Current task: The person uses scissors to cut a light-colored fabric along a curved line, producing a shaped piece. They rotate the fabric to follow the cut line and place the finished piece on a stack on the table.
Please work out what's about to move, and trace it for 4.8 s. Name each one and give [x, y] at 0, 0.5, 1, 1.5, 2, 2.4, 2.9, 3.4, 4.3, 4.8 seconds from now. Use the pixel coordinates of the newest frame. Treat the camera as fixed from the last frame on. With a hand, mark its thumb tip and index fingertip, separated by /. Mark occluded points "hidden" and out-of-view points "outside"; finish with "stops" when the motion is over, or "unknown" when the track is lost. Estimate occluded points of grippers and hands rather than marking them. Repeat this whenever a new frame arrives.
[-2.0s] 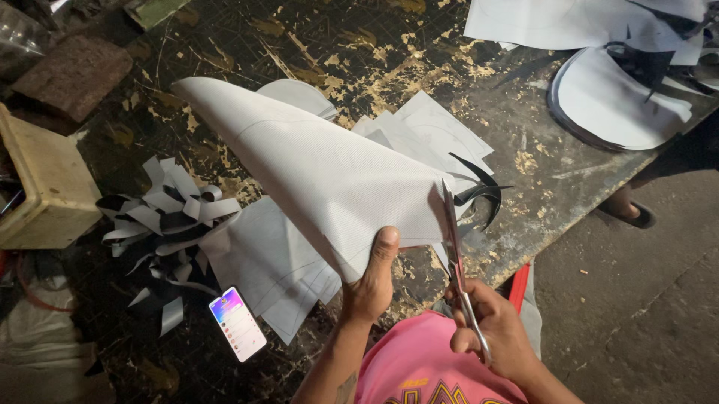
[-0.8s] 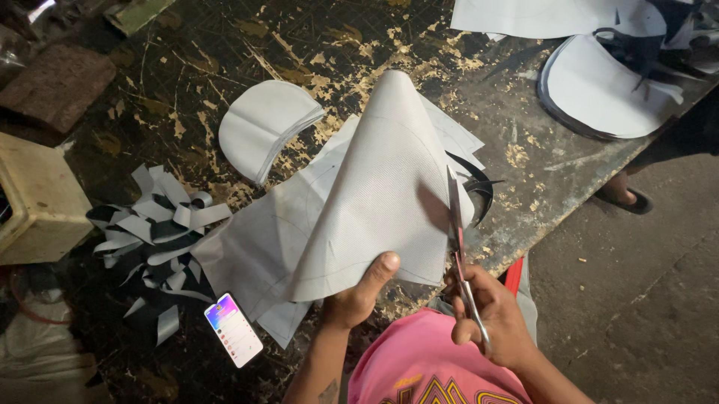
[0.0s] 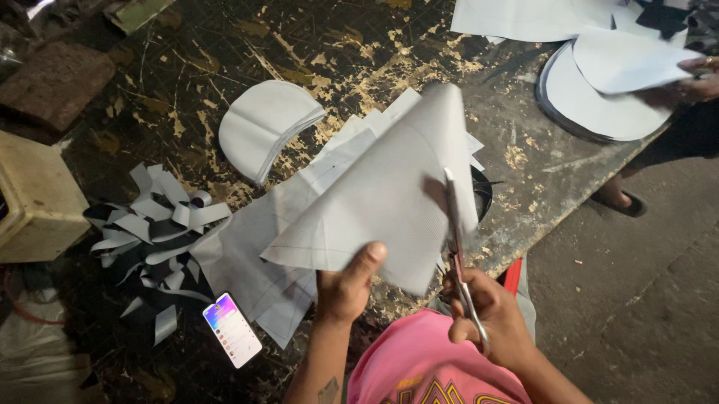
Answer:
metal scissors: [457, 258] [465, 254] [463, 254] [455, 257] [460, 249] [452, 256] [450, 259] [453, 260] [447, 262] [444, 267]
light fabric piece with curved outline: [384, 200] [379, 218] [366, 218] [350, 218] [353, 221] [337, 222] [335, 219] [341, 228] [343, 234] [345, 219]
left hand: [378, 240]/[375, 240] [381, 269]/[377, 236] [364, 267]/[361, 229] [327, 257]/[320, 207] [338, 279]/[342, 247] [320, 276]/[328, 229] [306, 268]/[313, 210] [323, 290]/[337, 249] [311, 303]/[318, 247] [314, 266]/[315, 225]
right hand: [451, 335]/[449, 288] [450, 320]/[454, 279] [453, 334]/[454, 280] [440, 330]/[446, 288] [460, 338]/[445, 269] [455, 338]/[443, 278] [435, 334]/[443, 286] [458, 345]/[443, 283] [437, 339]/[441, 287] [439, 346]/[441, 289]

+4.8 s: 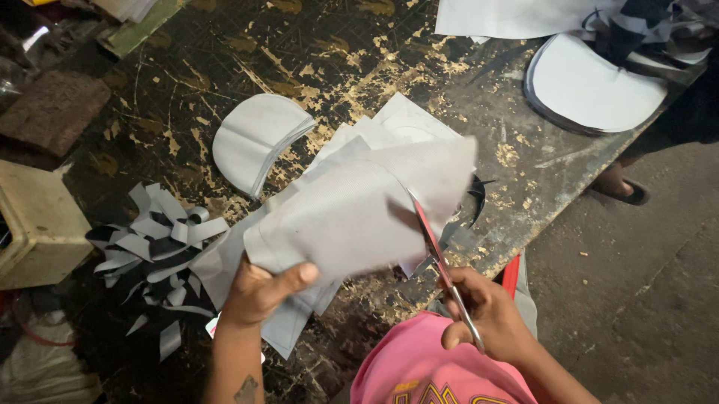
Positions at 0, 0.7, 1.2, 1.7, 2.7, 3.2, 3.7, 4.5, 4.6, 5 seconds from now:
metal scissors: [440, 265] [444, 264] [437, 269] [436, 275] [441, 277] [432, 284] [447, 280] [464, 273] [462, 273] [457, 269]
light fabric piece with curved outline: [337, 222] [340, 237] [320, 232] [312, 236] [324, 248] [308, 251] [346, 197] [369, 238] [366, 235] [355, 232]
left hand: [308, 271]/[308, 230] [310, 275]/[314, 232] [280, 271]/[292, 207] [267, 267]/[280, 200] [277, 277]/[297, 204] [276, 268]/[287, 219] [306, 215]/[302, 186] [339, 216]/[331, 184] [339, 214]/[324, 177] [336, 207]/[321, 166]
right hand: [439, 343]/[440, 286] [447, 345]/[439, 282] [443, 346]/[438, 291] [439, 353]/[441, 299] [453, 356]/[442, 298] [443, 363]/[433, 296] [444, 354]/[444, 297] [463, 363]/[454, 288] [466, 361]/[451, 288] [457, 350]/[451, 291]

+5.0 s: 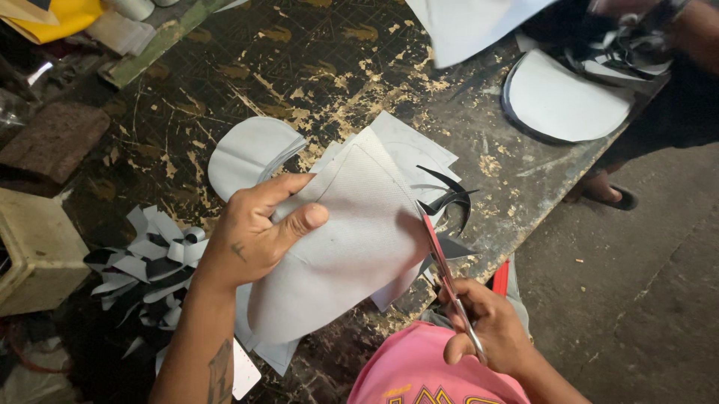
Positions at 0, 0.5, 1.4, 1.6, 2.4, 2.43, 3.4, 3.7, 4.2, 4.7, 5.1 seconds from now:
light fabric piece with curved outline: [343, 241] [336, 247] [339, 284] [339, 284] [336, 282] [343, 265] [354, 241] [356, 238] [332, 161] [345, 221] [359, 222]
left hand: [323, 217]/[310, 182] [329, 224]/[323, 191] [359, 260]/[368, 227] [359, 261]/[368, 226] [348, 240]/[354, 218] [335, 226]/[340, 206] [309, 264]/[313, 259] [331, 259]/[342, 258] [379, 235]/[389, 235] [397, 245]/[402, 243] [398, 242]/[405, 245]
right hand: [448, 355]/[442, 299] [450, 358]/[443, 304] [446, 359]/[440, 300] [442, 357]/[439, 300] [438, 339]/[440, 299] [439, 338]/[442, 298] [448, 329]/[453, 305] [442, 332]/[448, 306] [452, 352]/[437, 303] [444, 349]/[436, 297] [443, 346]/[437, 300]

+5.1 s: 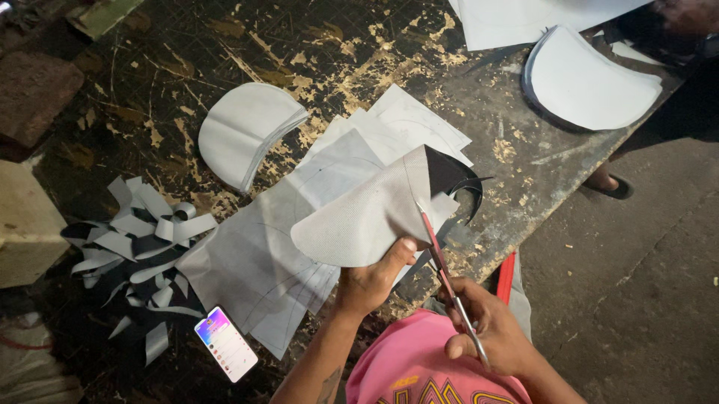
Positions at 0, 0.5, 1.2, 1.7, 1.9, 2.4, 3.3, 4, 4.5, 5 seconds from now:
metal scissors: [445, 278] [446, 275] [462, 273] [462, 267] [463, 268] [462, 271] [463, 263] [460, 227] [462, 272] [469, 268]
light fabric piece with curved outline: [365, 215] [358, 217] [379, 222] [380, 228] [382, 228] [375, 230] [393, 252] [403, 258] [384, 246] [401, 255]
left hand: [408, 240]/[414, 243] [407, 241]/[409, 246] [366, 251]/[372, 249] [367, 255]/[369, 254] [337, 245]/[347, 227] [341, 244]/[340, 217] [366, 294]/[368, 271] [385, 309]/[389, 288] [373, 292]/[377, 262] [390, 305]/[399, 282]
right hand: [451, 352]/[440, 297] [442, 343]/[442, 299] [471, 349]/[451, 289] [458, 343]/[455, 290] [462, 341]/[457, 293] [458, 340]/[456, 298] [454, 349]/[452, 282] [453, 325]/[449, 286] [460, 348]/[456, 289] [469, 339]/[457, 283]

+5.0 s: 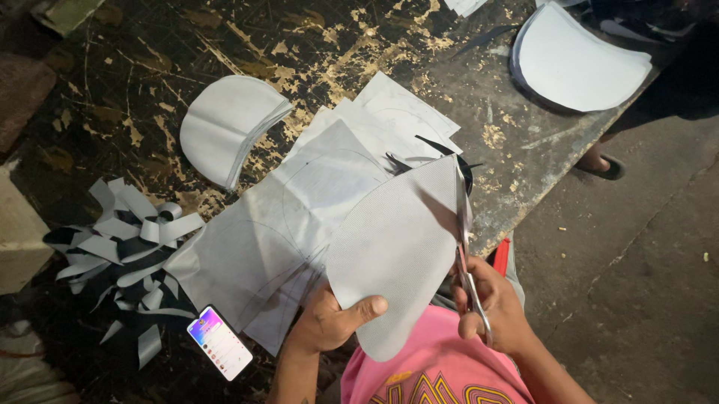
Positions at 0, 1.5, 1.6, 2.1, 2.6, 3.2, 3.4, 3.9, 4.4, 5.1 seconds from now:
metal scissors: [464, 258] [463, 243] [463, 244] [474, 249] [461, 246] [467, 222] [474, 226] [474, 231] [467, 236] [471, 237]
light fabric piece with curved outline: [393, 249] [403, 253] [403, 253] [341, 247] [345, 247] [208, 88] [180, 33] [226, 112] [231, 110] [222, 130]
left hand: [383, 301]/[392, 276] [395, 303]/[404, 288] [396, 304]/[403, 289] [300, 245]/[303, 229] [343, 292]/[336, 274] [226, 103]/[193, 67] [163, 30]/outside [213, 157]/[199, 136] [222, 156]/[204, 131] [323, 201]/[319, 177]
right hand: [465, 331]/[452, 273] [444, 304]/[452, 274] [440, 307]/[450, 278] [458, 292]/[462, 277] [448, 289]/[453, 276] [453, 261]/[460, 254] [461, 262]/[471, 258] [455, 266]/[467, 256] [451, 272]/[461, 260] [454, 276]/[464, 258]

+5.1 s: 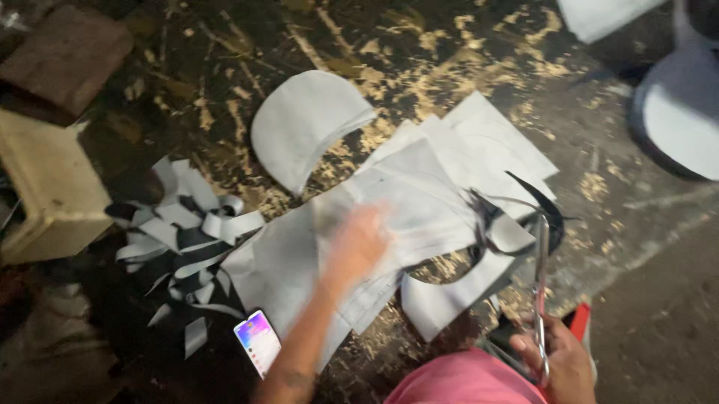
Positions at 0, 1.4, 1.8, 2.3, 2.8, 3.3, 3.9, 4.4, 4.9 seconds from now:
metal scissors: [539, 297] [554, 339] [573, 356] [567, 359] [551, 379] [516, 372] [536, 400] [541, 400] [544, 401]
light fabric offcut with dark backing: [455, 295] [456, 254] [392, 199] [405, 213] [437, 243] [433, 250] [505, 285] [533, 322] [541, 321]
left hand: [386, 234]/[385, 207] [426, 248]/[452, 236] [367, 231]/[361, 221] [405, 266]/[404, 244] [433, 265]/[409, 181] [450, 270]/[427, 205] [517, 334]/[508, 242] [543, 382]/[548, 267] [546, 386]/[537, 263]
right hand: [515, 339]/[526, 318] [529, 376]/[540, 353] [541, 382]/[557, 366] outside/[549, 378] outside/[530, 385] outside/[498, 386] outside/[511, 399] outside/[514, 401] outside/[518, 403]

